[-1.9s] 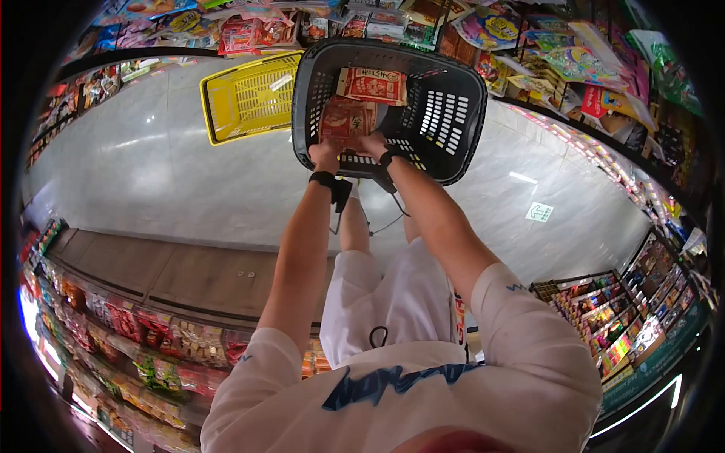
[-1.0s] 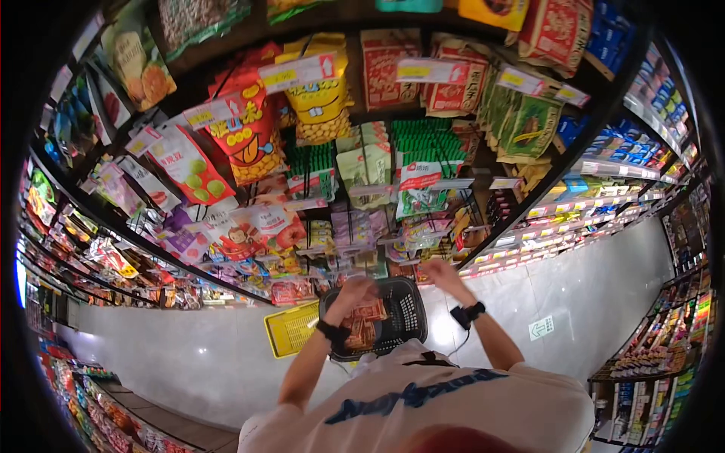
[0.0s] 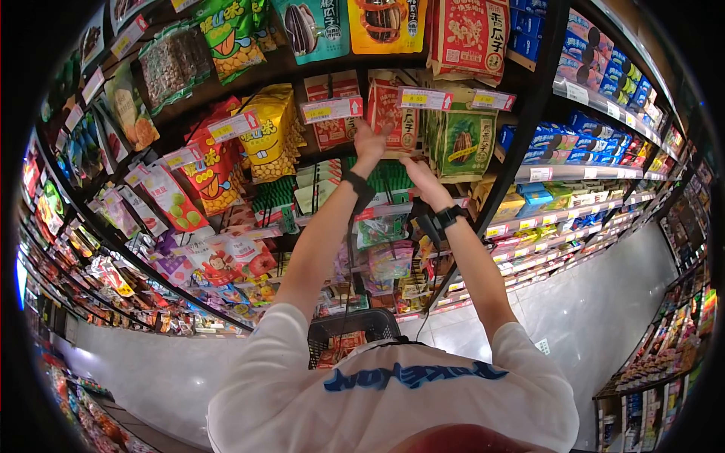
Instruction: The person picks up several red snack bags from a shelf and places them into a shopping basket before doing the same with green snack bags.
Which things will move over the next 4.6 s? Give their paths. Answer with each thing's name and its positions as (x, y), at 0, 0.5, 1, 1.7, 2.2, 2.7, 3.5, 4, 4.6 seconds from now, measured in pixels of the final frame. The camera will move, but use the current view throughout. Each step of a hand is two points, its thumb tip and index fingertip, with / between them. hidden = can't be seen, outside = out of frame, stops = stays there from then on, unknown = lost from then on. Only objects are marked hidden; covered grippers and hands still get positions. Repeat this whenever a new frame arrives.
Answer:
red sunflower seed bag: (395, 117) (411, 151) (426, 185) (348, 336) (337, 359) stops
left hand: (392, 126)/(367, 119) (394, 159)/(389, 153) (394, 199)/(390, 185) (330, 358)/(332, 340) (327, 364)/(326, 363) (325, 374)/(323, 372) (362, 297)/(368, 290) (457, 164)/(432, 150) (464, 163)/(447, 158)
right hand: (403, 158)/(409, 161) (421, 191)/(418, 189) (422, 237)/(416, 234) (356, 355)/(355, 353) (339, 360)/(337, 363) (345, 370)/(346, 370) (424, 304)/(422, 301) (475, 179)/(474, 176) (495, 177)/(512, 170)

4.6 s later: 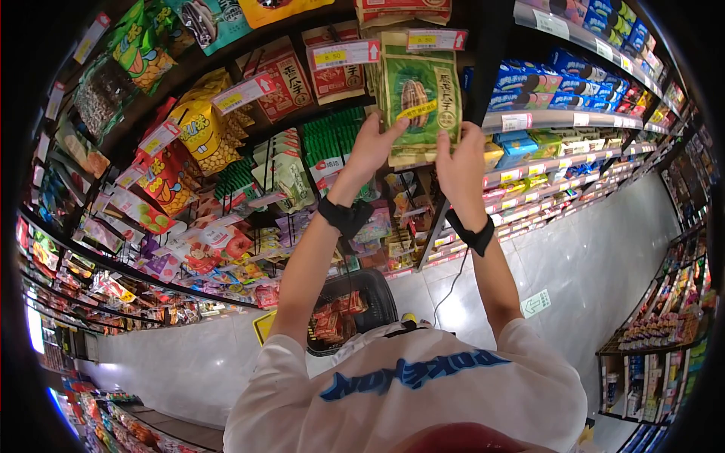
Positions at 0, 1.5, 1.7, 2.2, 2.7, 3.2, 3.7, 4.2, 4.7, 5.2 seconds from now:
green sunflower seed bag: (420, 100) (369, 319) (371, 320) (371, 324) (371, 324) (371, 324) (371, 324) (371, 324) (371, 324) hidden
green sunflower seed bag: hidden hidden hidden hidden (424, 87) (412, 86) (422, 109) (410, 268) (357, 306) (370, 319)
left hand: (407, 119)/(391, 114) (360, 321)/(360, 329) (363, 322)/(362, 329) (365, 321)/(366, 324) (357, 251)/(364, 253) (396, 106)/(384, 104) (394, 121)/(393, 114) (353, 271)/(361, 247) (346, 318)/(346, 318) (358, 319)/(357, 321)
right hand: (447, 132)/(470, 121) (370, 314)/(373, 317) (376, 320)/(376, 321) (373, 322)/(374, 322) (410, 222)/(407, 218) (426, 118)/(445, 106) (444, 134)/(443, 130) (401, 259)/(400, 243) (365, 309)/(367, 304) (373, 318)/(374, 316)

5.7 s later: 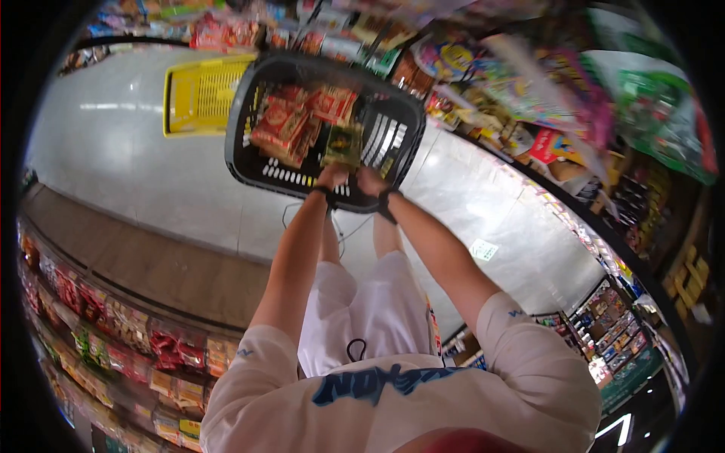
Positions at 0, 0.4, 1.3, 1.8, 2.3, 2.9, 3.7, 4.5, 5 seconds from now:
green sunflower seed bag: hidden hidden hidden hidden hidden (516, 331) (347, 152) (344, 144) (344, 144)
left hand: (344, 172)/(344, 172) (435, 245)/(431, 242) unknown
right hand: (356, 181)/(354, 177) (448, 238)/(438, 231) unknown

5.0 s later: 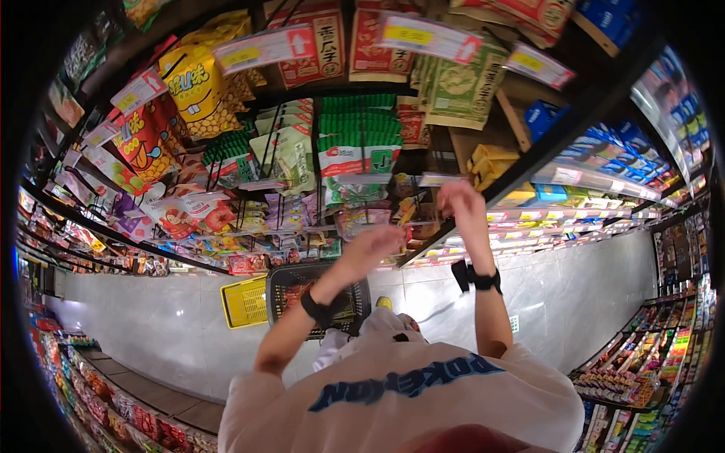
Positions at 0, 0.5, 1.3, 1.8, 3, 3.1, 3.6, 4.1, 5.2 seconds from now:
light green sunflower seed bag: (464, 86) (464, 79) (495, 130) (472, 174) (340, 315) (343, 316) (338, 307) stops
left hand: (395, 244)/(403, 235) (445, 107)/(433, 87) (467, 177)/(451, 149) (440, 242)/(426, 202) (330, 322)/(325, 321) (336, 324)/(330, 323) (330, 313)/(327, 315) (325, 317)/(327, 320) (441, 87)/(422, 73)
right hand: (447, 194)/(442, 190) (474, 111)/(487, 111) (525, 183)/(512, 176) (495, 237)/(487, 217) (347, 314)/(349, 318) (349, 317)/(351, 320) (347, 310)/(346, 311) (345, 302)/(345, 305) (461, 105)/(466, 102)

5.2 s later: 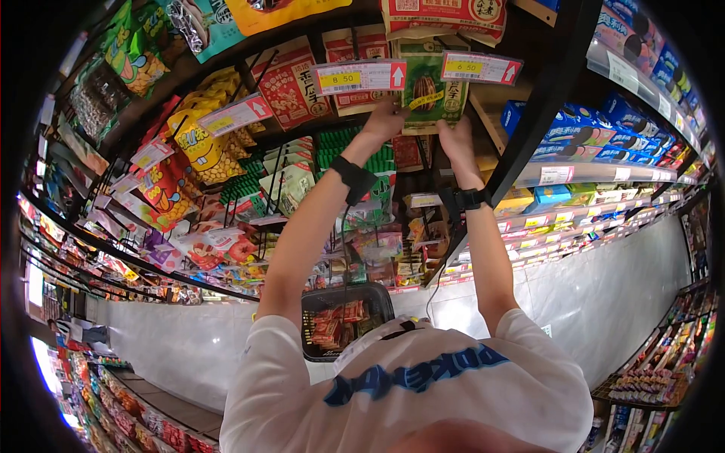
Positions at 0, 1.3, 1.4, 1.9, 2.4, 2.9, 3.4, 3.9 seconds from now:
green sunflower seed bag: (432, 91) (454, 144) (450, 152) (398, 231) (340, 288) (361, 337) (358, 324) (357, 319)
left hand: (412, 110)/(396, 98) (405, 172)/(398, 158) (401, 183)/(394, 169) (354, 279)/(353, 257) (325, 316)/(327, 311) (357, 347)/(362, 347) (354, 333)/(357, 337) (347, 328)/(352, 332)
right hand: (439, 122)/(447, 118) (477, 205)/(477, 196) (473, 217)/(474, 205) (421, 288)/(428, 272) (369, 307)/(373, 301) (377, 335)/(383, 338) (377, 328)/(379, 331) (380, 326)/(378, 326)

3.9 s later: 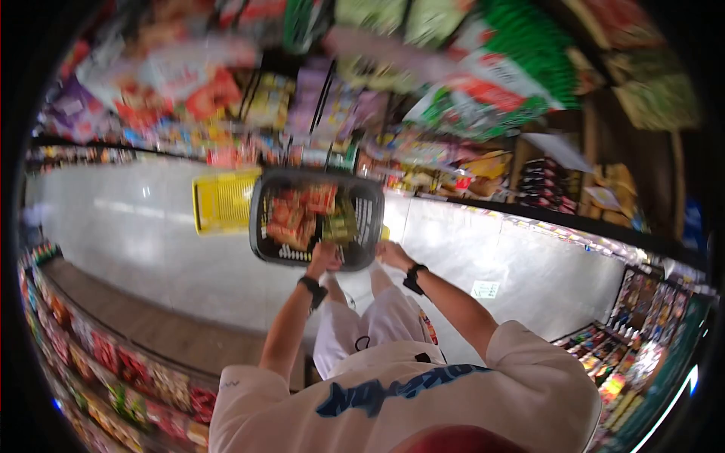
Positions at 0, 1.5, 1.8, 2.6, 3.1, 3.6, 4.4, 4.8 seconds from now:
light green sunflower seed bag: (657, 96) (690, 141) (707, 200) (694, 323) (504, 319) (364, 252) (343, 220) (349, 232)
right hand: (379, 250)/(376, 248) (699, 182)/(685, 169) (708, 250)/(702, 226) (674, 363)/(676, 338) (531, 339)/(527, 322) (379, 253)/(391, 254) (358, 231)/(362, 238) (401, 243)/(400, 244)

